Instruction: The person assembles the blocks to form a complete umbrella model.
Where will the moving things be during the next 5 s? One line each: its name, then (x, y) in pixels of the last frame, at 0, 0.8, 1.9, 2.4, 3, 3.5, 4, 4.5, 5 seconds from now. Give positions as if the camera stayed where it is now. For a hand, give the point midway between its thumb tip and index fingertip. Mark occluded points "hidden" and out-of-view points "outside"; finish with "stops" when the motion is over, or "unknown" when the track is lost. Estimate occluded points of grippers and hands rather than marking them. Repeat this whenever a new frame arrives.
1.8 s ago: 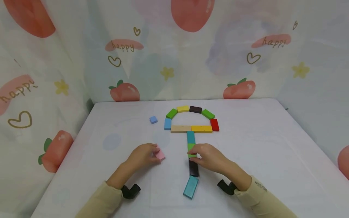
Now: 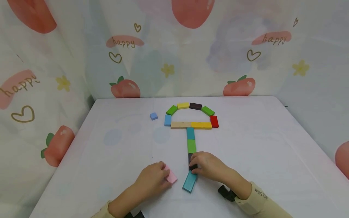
pink rectangular block: (170, 175) (174, 182) stops
small blue square block: (154, 116) (154, 116) (154, 116) (154, 116) (154, 116) (154, 116) (153, 116) (155, 118) (156, 126)
left hand: (176, 180) (180, 186) (181, 186) (182, 183) (170, 143) (162, 121) (159, 117) (160, 119) (161, 128)

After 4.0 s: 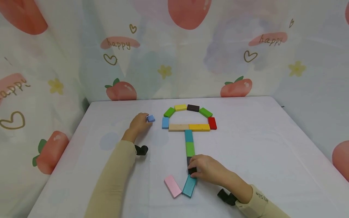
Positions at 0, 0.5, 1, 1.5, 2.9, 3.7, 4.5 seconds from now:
small blue square block: (151, 119) (152, 121) (153, 129) (156, 142) (162, 161) (164, 167) (166, 171)
left hand: (157, 119) (157, 121) (158, 131) (161, 143) (166, 162) (169, 168) (171, 171)

